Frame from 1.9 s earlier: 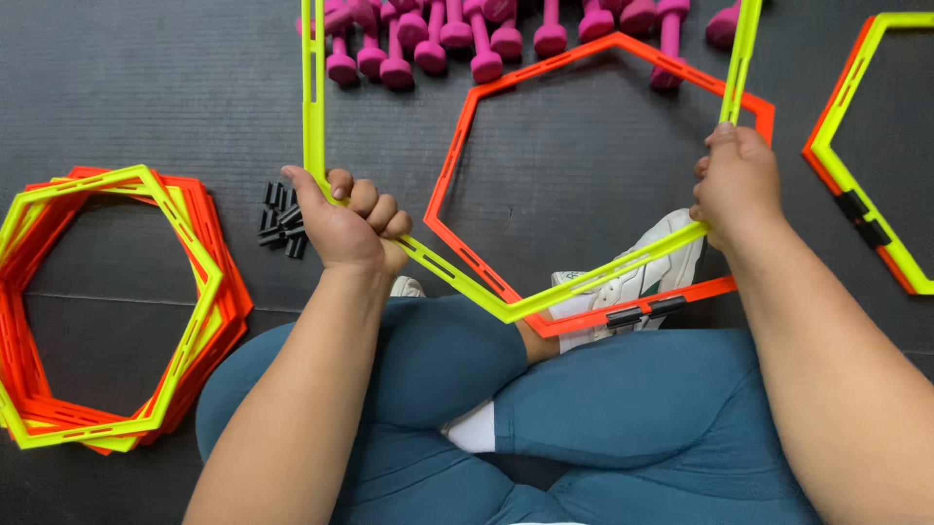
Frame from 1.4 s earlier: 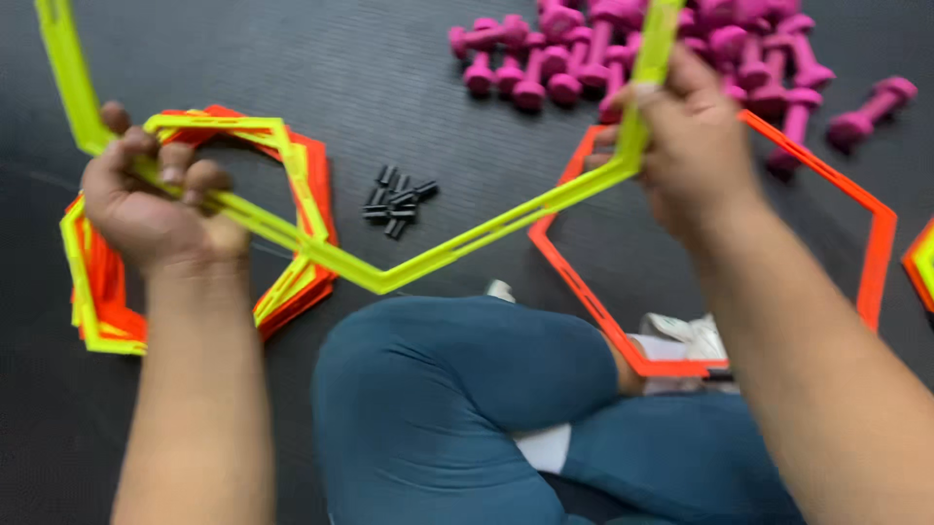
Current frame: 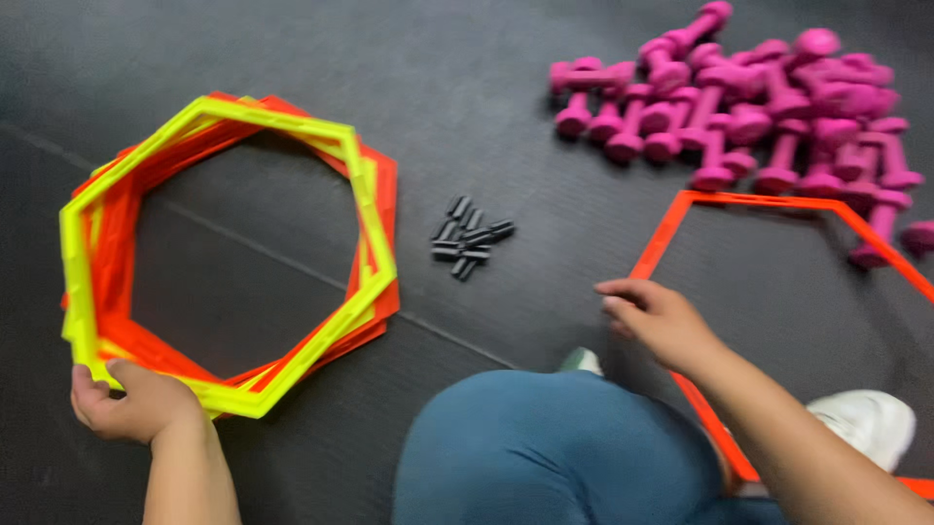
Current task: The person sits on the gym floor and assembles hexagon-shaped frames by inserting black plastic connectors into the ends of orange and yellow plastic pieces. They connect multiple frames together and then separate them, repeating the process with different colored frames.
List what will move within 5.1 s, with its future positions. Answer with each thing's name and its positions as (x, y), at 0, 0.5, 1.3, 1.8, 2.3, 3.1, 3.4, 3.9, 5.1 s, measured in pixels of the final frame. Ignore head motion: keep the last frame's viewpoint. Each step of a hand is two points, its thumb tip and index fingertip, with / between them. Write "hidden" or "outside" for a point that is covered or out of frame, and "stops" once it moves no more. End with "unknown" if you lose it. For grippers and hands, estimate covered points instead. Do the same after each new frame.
yellow hexagon frame: (229, 255) (371, 277) stops
orange hexagon frame: (803, 343) (803, 343) (861, 346) outside outside outside (846, 330) (848, 320) (838, 318)
pair of black connector clips: (831, 487) (831, 487) (908, 484) outside outside (831, 378) (743, 374) (747, 349) (728, 344)
left hand: (111, 367)/(79, 368) (798, 397)/(804, 362) outside/(898, 472) outside outside (859, 382)/(808, 356) (754, 341)/(743, 344) (797, 352)/(772, 328) (775, 366)/(756, 344)
right hand: (607, 303)/(595, 291) (899, 387)/(886, 377) outside outside outside (875, 402)/(854, 397) (794, 359)/(755, 358) (774, 395)/(756, 411) (767, 384)/(749, 406)

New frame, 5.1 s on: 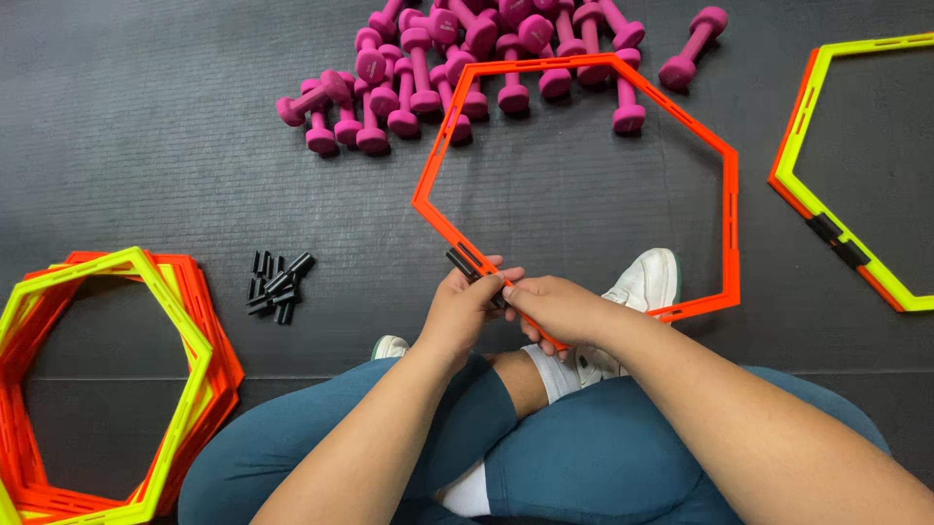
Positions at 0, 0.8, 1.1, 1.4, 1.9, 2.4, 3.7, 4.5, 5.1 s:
left hand: (504, 276)/(502, 260) (502, 280)/(500, 257) (493, 275)/(498, 251) (491, 278)/(500, 249) (499, 280)/(506, 254) (501, 280)/(499, 269) (511, 272)/(505, 252) (479, 254)/(494, 238) (500, 261)/(516, 254)
right hand: (505, 294)/(508, 319) (506, 293)/(506, 318) (506, 291)/(505, 318) (508, 295)/(504, 318) (508, 296)/(504, 317) (505, 298)/(501, 319) (506, 300)/(514, 317) (512, 275)/(510, 300) (510, 276)/(506, 300)

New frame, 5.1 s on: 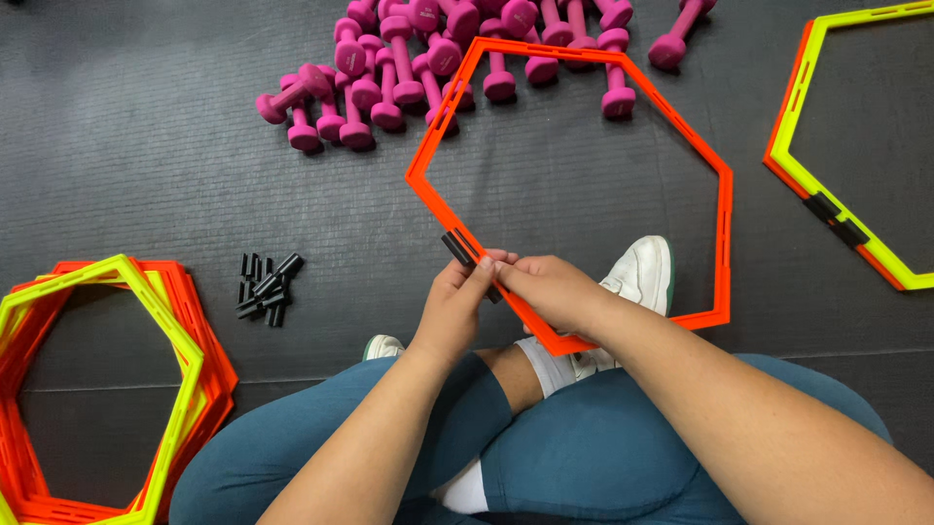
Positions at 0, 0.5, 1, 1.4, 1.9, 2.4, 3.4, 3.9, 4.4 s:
left hand: (487, 256)/(504, 247) (507, 263)/(518, 255) (524, 269)/(525, 262) (522, 268)/(513, 287) (521, 287)/(513, 271) (515, 292)/(504, 291) (482, 275)/(483, 255) (495, 279)/(493, 262) (493, 278)/(495, 261)
right hand: (498, 270)/(496, 295) (501, 270)/(498, 296) (503, 271)/(502, 297) (492, 264)/(499, 298) (497, 258)/(507, 296) (497, 262)/(508, 297) (490, 310)/(491, 317) (491, 320)/(496, 327) (498, 322)/(500, 330)

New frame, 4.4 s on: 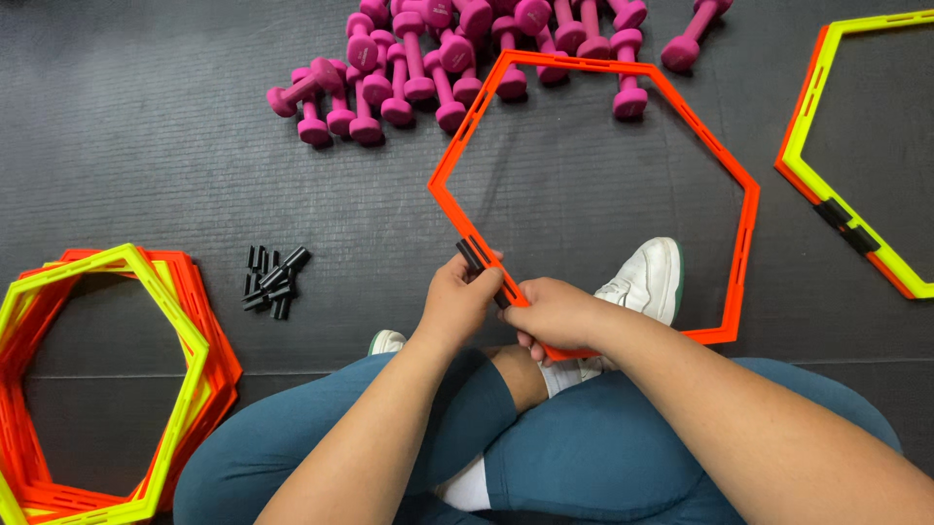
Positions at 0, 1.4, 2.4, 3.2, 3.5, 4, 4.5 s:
orange hexagon frame: (595, 203) (596, 208) (597, 212) (612, 217) (610, 213) (594, 208) (606, 216)
pair of black connector clips: (480, 270) (471, 257) (478, 286) (474, 281) (476, 279) (477, 293) (478, 293)
left hand: (501, 276)/(503, 259) (490, 260)/(488, 261) (480, 264)/(479, 237) (486, 256)/(482, 241) (479, 251)/(478, 234) (475, 267)/(471, 236) (478, 267)/(475, 244)

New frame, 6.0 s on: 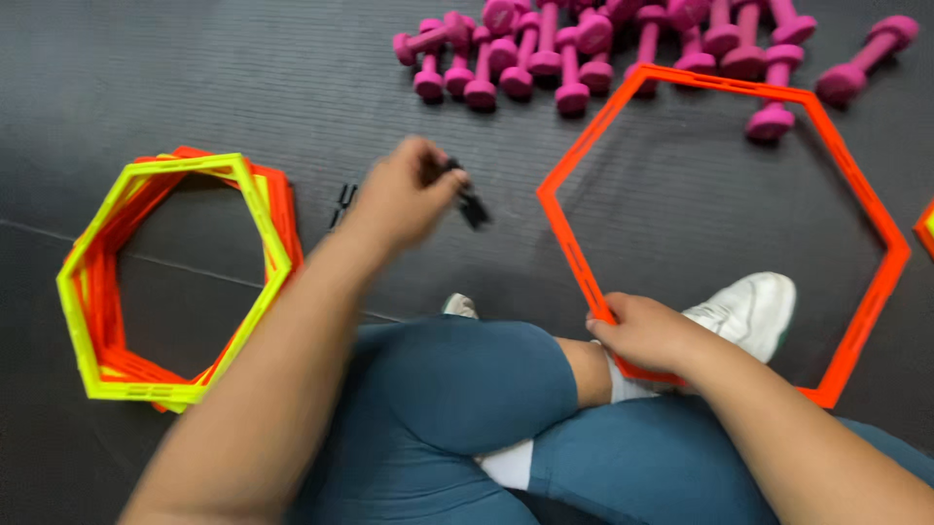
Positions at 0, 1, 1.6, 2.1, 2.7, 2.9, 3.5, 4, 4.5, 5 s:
orange hexagon frame: (724, 233) (701, 216) (728, 126) (506, 115) outside (48, 267) (28, 316) (201, 266) stops
pair of black connector clips: (466, 197) hidden (359, 203) stops
yellow hexagon frame: (928, 226) (928, 226) (928, 226) (928, 226) (928, 226) (928, 226) (928, 226) (928, 226) outside outside
orange hexagon frame: (922, 230) (922, 230) (922, 230) (922, 230) (922, 230) (922, 230) (922, 230) (922, 230) outside outside
pair of black connector clips: outside outside outside outside outside outside outside outside outside (861, 317)
left hand: (461, 177)/(445, 170) (428, 170)/(425, 159) (456, 204)/(489, 220) (272, 255)/(312, 270) (30, 378)/(29, 379) (97, 387)/(73, 393) (78, 423)/(56, 442) (152, 336)/(147, 330) (523, 251)/(535, 258) (846, 356)/(839, 358)
right hand: (590, 325)/(597, 325) (572, 299)/(571, 298) (695, 244)/(707, 216) (709, 213)/(711, 214) (315, 196)/(318, 168) (293, 245)/(303, 219) (266, 287)/(274, 261) (570, 230)/(562, 231) outside (910, 362)/(930, 343)

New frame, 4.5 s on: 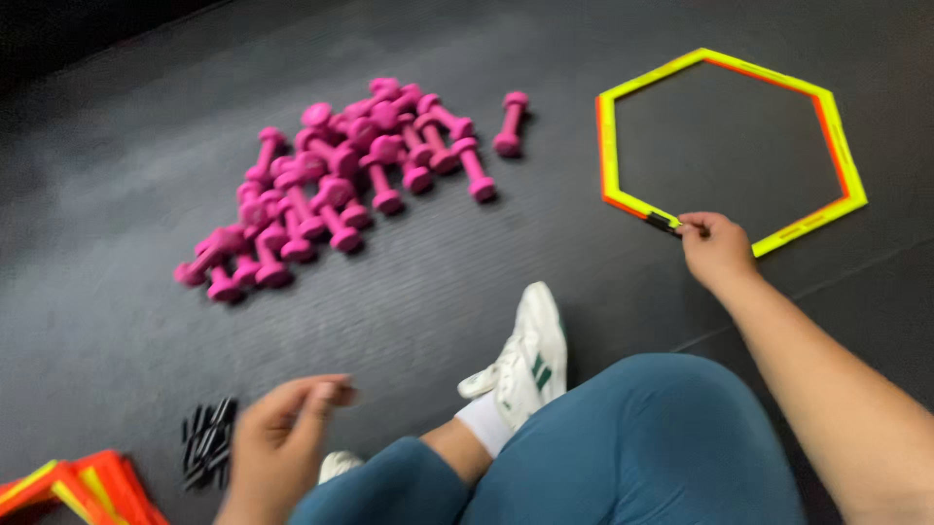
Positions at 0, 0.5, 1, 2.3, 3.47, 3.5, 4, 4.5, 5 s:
yellow hexagon frame: (733, 152) (742, 177) (594, 166) (448, 266) (142, 502) (144, 507) outside (162, 502) (170, 500)
orange hexagon frame: (725, 155) (736, 179) (586, 172) (445, 270) (456, 267) (457, 265) (455, 273) (438, 279) (445, 278)
pair of black connector clips: (667, 225) (633, 261) (463, 249) (394, 357) (393, 361) (392, 360) (402, 356) (402, 344) (402, 344)
left hand: (324, 384)/(343, 381) (597, 307)/(603, 308) (463, 317)/(478, 304) (387, 347)/(386, 360) (391, 352)/(393, 365) (391, 352)/(393, 364) (407, 346)/(402, 355) (406, 344)/(401, 342) (421, 355)/(420, 351)
right hand: (686, 227)/(676, 220) (662, 277)/(668, 257) (498, 283)/(513, 276) (582, 237)/(607, 235) outside outside (434, 374)/(427, 348) (416, 369)/(422, 380) (425, 356)/(430, 371)

